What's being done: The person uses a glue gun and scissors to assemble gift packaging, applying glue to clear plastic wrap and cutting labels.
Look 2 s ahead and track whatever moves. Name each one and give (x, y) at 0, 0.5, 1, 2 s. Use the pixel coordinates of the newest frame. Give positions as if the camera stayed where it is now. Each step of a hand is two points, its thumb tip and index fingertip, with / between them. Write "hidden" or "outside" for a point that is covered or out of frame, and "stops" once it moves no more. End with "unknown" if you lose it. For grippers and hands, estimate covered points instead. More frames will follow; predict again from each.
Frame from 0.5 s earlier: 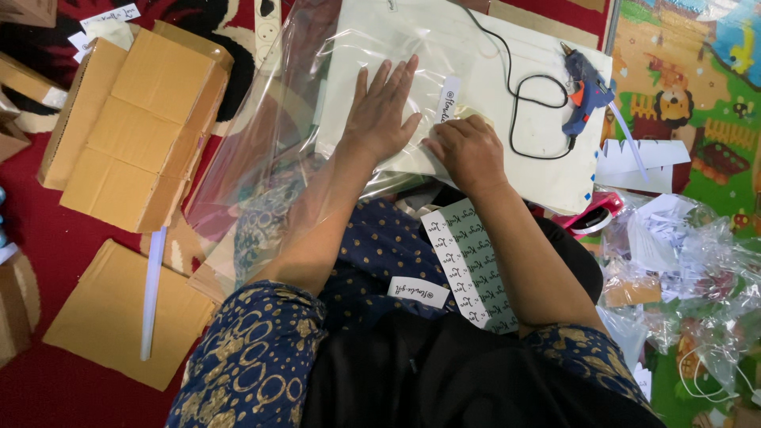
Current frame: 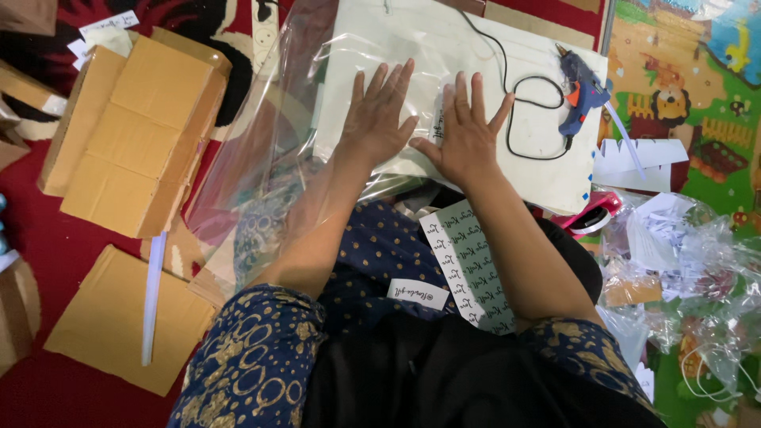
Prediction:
right hand: (406, 137)/(448, 85) (402, 137)/(443, 88) (430, 175)/(436, 129) (436, 196)/(439, 145)

